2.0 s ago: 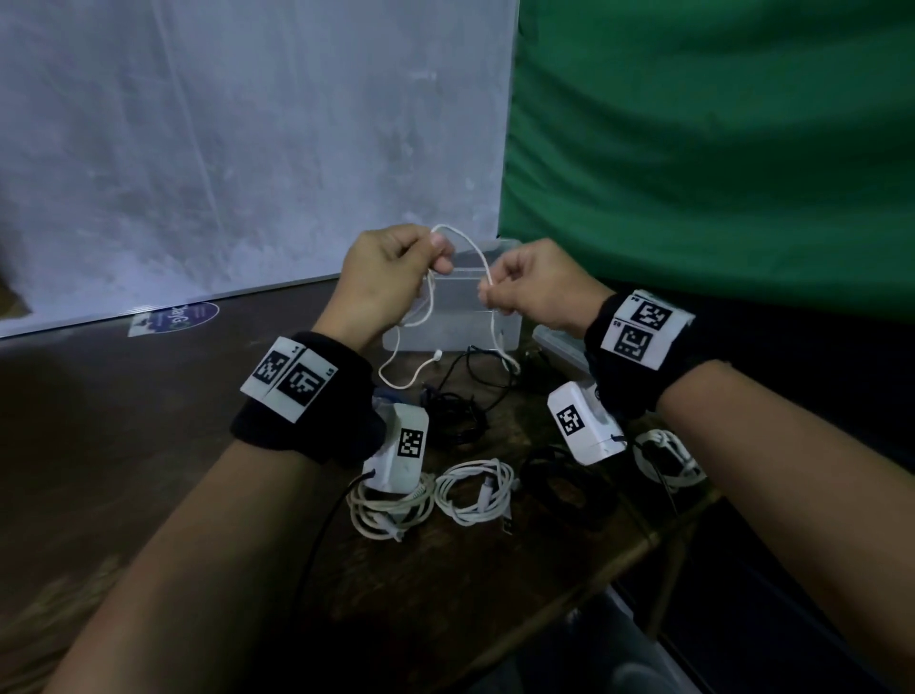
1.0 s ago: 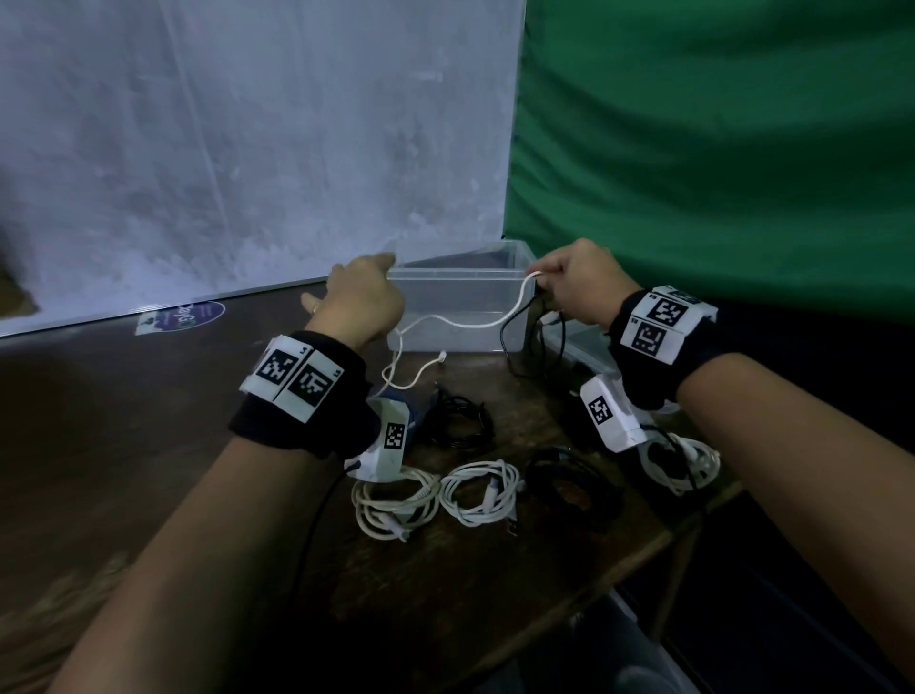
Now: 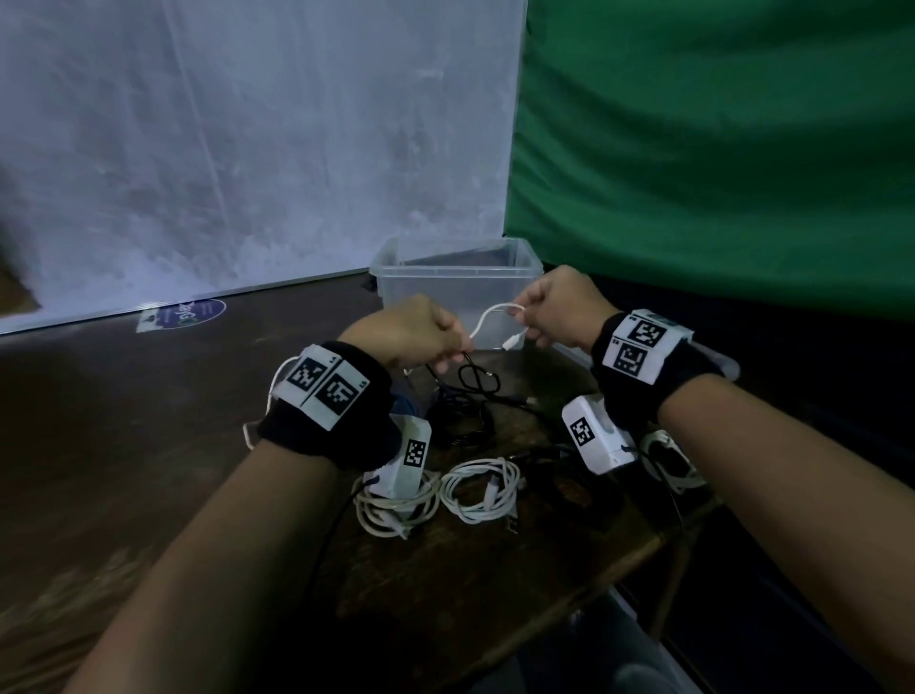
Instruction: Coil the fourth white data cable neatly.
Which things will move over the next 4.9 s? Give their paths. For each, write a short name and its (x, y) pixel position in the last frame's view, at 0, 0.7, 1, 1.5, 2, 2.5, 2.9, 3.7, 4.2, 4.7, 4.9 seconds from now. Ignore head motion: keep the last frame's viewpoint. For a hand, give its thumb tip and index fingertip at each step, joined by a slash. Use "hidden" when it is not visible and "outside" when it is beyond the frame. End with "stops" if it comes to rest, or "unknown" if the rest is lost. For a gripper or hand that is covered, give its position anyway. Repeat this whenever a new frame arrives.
white USB data cable: (479, 323) (498, 325) (475, 292) (482, 268) (471, 285) (485, 262) (531, 267) (492, 238) (514, 256) (487, 276) (494, 253)
left hand: (465, 338)/(470, 351) (479, 346)/(493, 346) (450, 266)/(457, 278) (459, 290)/(470, 280) (455, 289)/(455, 300) (452, 277)/(460, 285) (486, 338)/(495, 350) (448, 261)/(450, 277) (472, 312)/(468, 324) (446, 242)/(447, 252) (459, 267)/(459, 281)
right hand: (518, 315)/(511, 318) (542, 221)/(526, 215) (503, 291)/(485, 298) (519, 191)/(505, 218) (508, 242)/(494, 264) (510, 197)/(524, 238) (547, 177)/(528, 193) (516, 183)/(523, 221) (518, 191)/(511, 221) (484, 243)/(500, 279) (515, 189)/(519, 226)

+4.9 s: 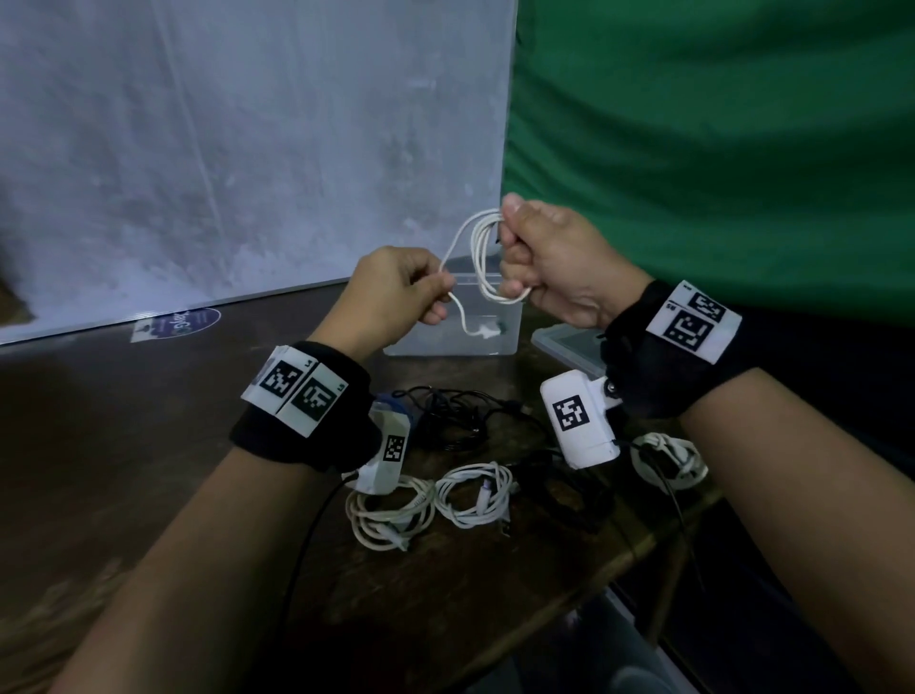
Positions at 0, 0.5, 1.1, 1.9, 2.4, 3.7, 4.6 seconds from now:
white USB data cable: (483, 260) (496, 267) (484, 270) (491, 279) (493, 296) (505, 307) (497, 309)
left hand: (449, 275)/(449, 289) (435, 249)/(431, 255) (440, 242)/(440, 253) (488, 269)/(492, 291) (488, 318)/(481, 296) (487, 356)/(488, 335) (484, 362)/(484, 354)
right hand: (501, 198)/(507, 234) (513, 216)/(510, 241) (497, 222)/(496, 256) (524, 248)/(510, 273) (517, 272)/(507, 291) (520, 269)/(518, 293) (495, 250)/(509, 279)

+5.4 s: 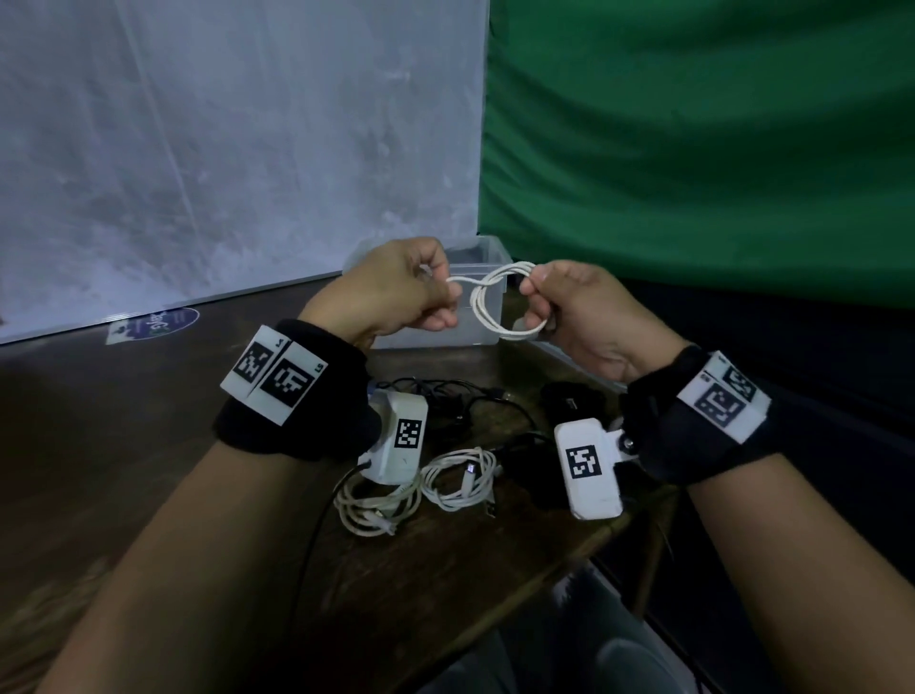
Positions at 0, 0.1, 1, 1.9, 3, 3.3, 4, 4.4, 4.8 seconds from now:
white USB data cable: (505, 299) (505, 304) (512, 306) (513, 297) (489, 323) (492, 316) (486, 276) (486, 286) (491, 304)
left hand: (458, 284)/(445, 285) (455, 276)/(444, 279) (456, 248)/(452, 260) (497, 283)/(513, 296) (482, 280)/(488, 304) (490, 270)/(478, 296) (448, 233)/(464, 267) (457, 242)/(467, 272) (473, 263)/(490, 294)
right hand: (531, 270)/(524, 292) (526, 273)/(522, 294) (538, 276)/(527, 296) (537, 284)/(527, 286) (502, 293)/(490, 300) (524, 272)/(507, 275) (533, 285)/(522, 282) (506, 298)/(488, 284) (513, 284)/(500, 271)

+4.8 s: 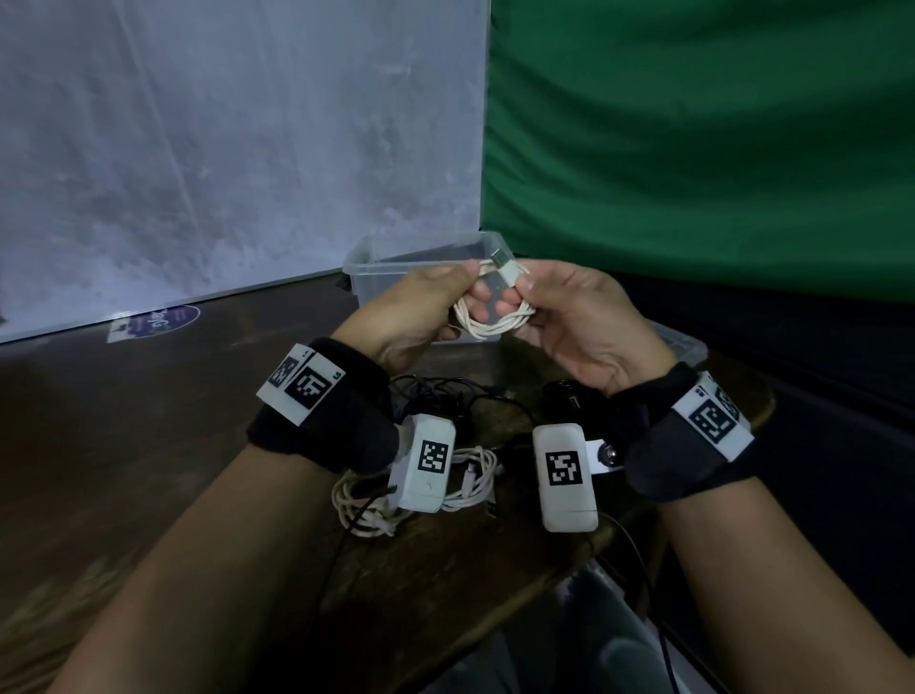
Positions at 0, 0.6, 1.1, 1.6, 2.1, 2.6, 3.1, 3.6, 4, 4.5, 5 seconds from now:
white USB data cable: (492, 301) (480, 312) (479, 305) (490, 308) (497, 312) (488, 329) (487, 342) (490, 341) (482, 346) (477, 336) (479, 334)
left hand: (473, 259)/(491, 291) (474, 273)/(489, 291) (426, 274)/(445, 276) (475, 271)/(476, 281) (485, 292)/(481, 294) (470, 307)/(471, 299) (470, 332)/(483, 323) (473, 322)/(478, 308) (467, 326)/(472, 317) (482, 308)/(477, 299) (475, 311)/(472, 308)
right hand: (515, 280)/(501, 267) (497, 314)/(490, 272) (505, 304)/(497, 291) (527, 292)/(522, 288) (526, 290)/(521, 286) (510, 301)/(501, 293) (505, 329)/(504, 307) (510, 323)/(512, 310) (497, 328)/(502, 314) (492, 319)/(505, 306) (496, 324)/(493, 298)

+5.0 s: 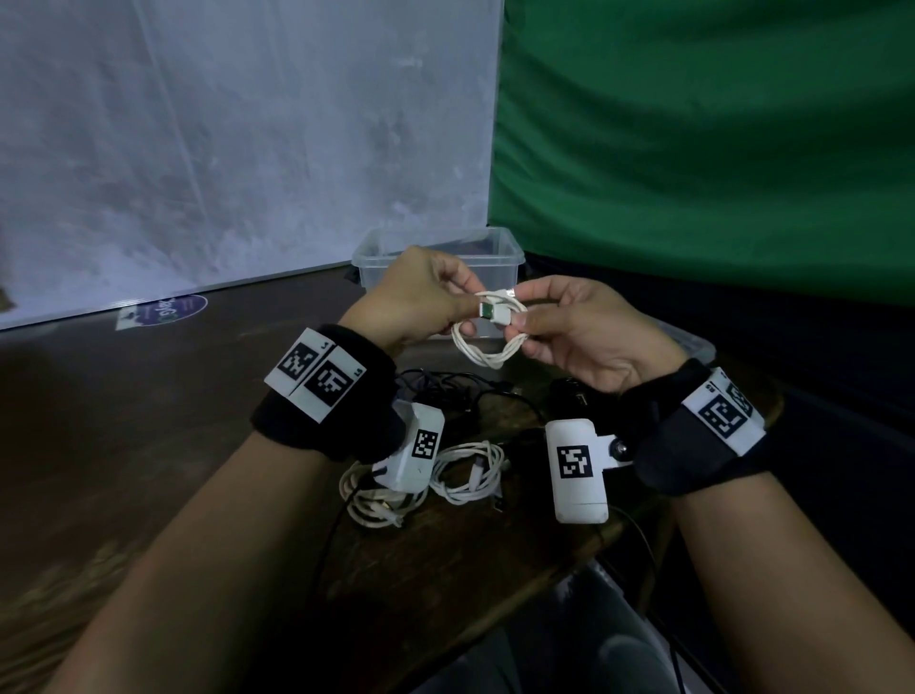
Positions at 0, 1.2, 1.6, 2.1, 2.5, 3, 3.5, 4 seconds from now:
white USB data cable: (489, 329) (513, 322) (514, 316) (500, 303) (506, 298) (521, 302) (517, 303) (512, 306)
left hand: (485, 306)/(483, 303) (510, 281)/(483, 291) (502, 286)/(487, 288) (474, 295)/(464, 291) (479, 283)/(480, 285) (514, 276)/(513, 280) (506, 265)/(505, 275) (492, 271)/(500, 274)
right hand: (507, 319)/(504, 294) (510, 306)/(526, 291) (512, 296)/(518, 287) (516, 280)/(518, 278) (547, 261)/(552, 267) (532, 264)/(530, 263) (518, 282)/(521, 279) (514, 287)/(510, 285)

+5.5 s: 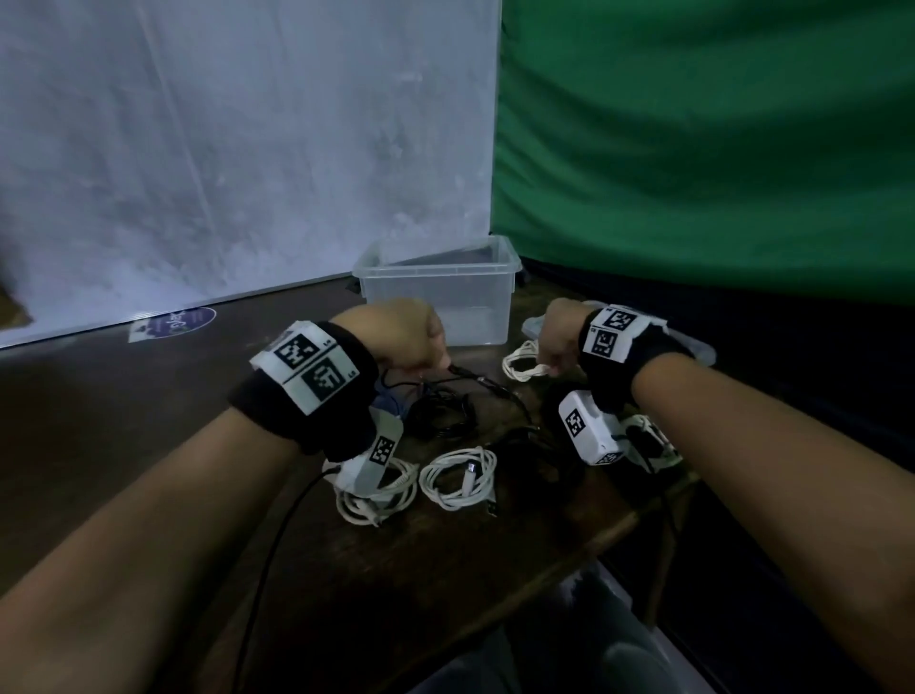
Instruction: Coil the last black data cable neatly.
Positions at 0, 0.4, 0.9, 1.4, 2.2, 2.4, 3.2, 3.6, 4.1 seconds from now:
black data cable: (465, 376) (413, 311) (484, 257) (493, 298) (530, 306) (526, 326) (556, 298) (534, 305) (571, 256)
left hand: (444, 359)/(437, 368) (438, 259)/(439, 275) (447, 268)/(449, 282) (491, 301)/(494, 307) (510, 365)/(525, 358) (509, 364)/(521, 361) (512, 260)/(488, 307) (507, 294)/(509, 289) (514, 313)/(519, 324)
right hand: (524, 355)/(537, 362) (511, 270)/(507, 295) (584, 219)/(560, 230) (543, 257)/(525, 275) (625, 188)/(592, 207) (586, 213)/(566, 242) (596, 260)/(600, 295) (568, 260)/(581, 300) (617, 224)/(603, 245)

